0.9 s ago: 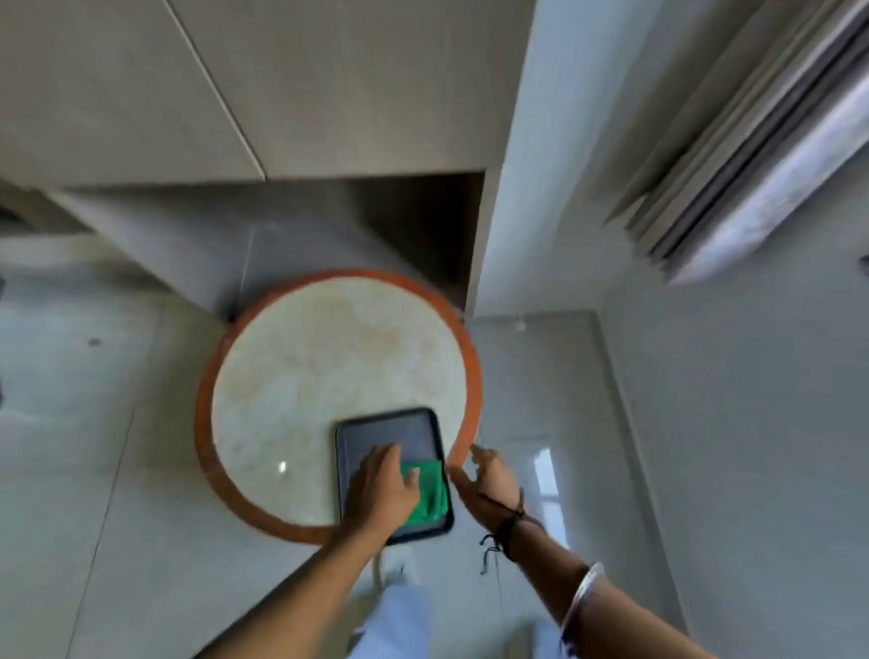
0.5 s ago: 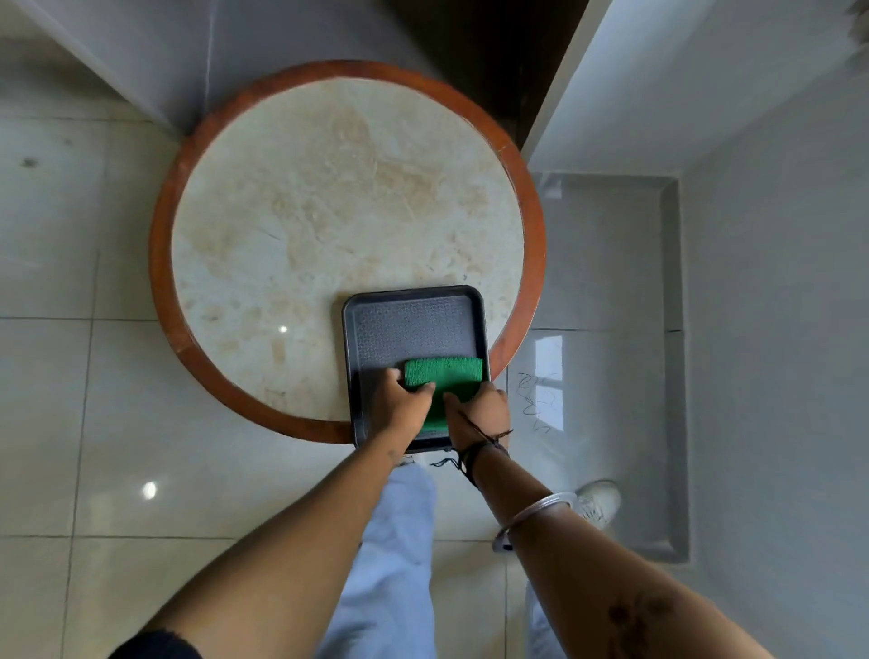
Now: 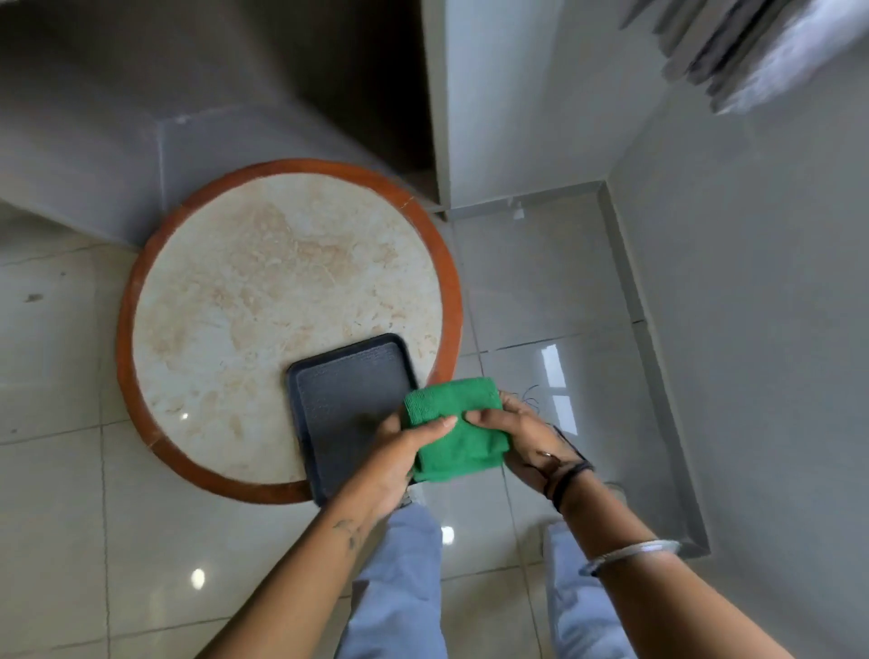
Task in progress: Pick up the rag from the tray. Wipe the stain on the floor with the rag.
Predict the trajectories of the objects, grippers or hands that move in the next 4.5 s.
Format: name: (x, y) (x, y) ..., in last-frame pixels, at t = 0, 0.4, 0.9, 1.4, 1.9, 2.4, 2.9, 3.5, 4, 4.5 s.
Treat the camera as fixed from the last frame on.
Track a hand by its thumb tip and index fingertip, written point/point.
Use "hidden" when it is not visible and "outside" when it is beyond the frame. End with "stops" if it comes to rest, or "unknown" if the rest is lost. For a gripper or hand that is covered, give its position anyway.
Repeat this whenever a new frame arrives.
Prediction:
green folded rag: (456, 429) (579, 434) (530, 442) (528, 431) (546, 436) (556, 399) (514, 405) (504, 380) (548, 394) (566, 453)
left hand: (467, 429)/(463, 412) (531, 455)/(514, 443) (489, 453)/(483, 415) (489, 459)/(483, 415) (487, 464)/(482, 415) (486, 461)/(482, 415) (484, 463)/(482, 415) (478, 463)/(481, 416) (473, 438)/(478, 404) (524, 452)/(507, 434)
right hand: (474, 420)/(461, 409) (586, 429)/(584, 422) (513, 464)/(525, 442) (519, 463)/(525, 437) (534, 455)/(541, 433) (517, 419)/(532, 400) (512, 428)/(510, 407) (495, 400)/(499, 382) (527, 408)/(540, 390) (567, 449)/(568, 447)

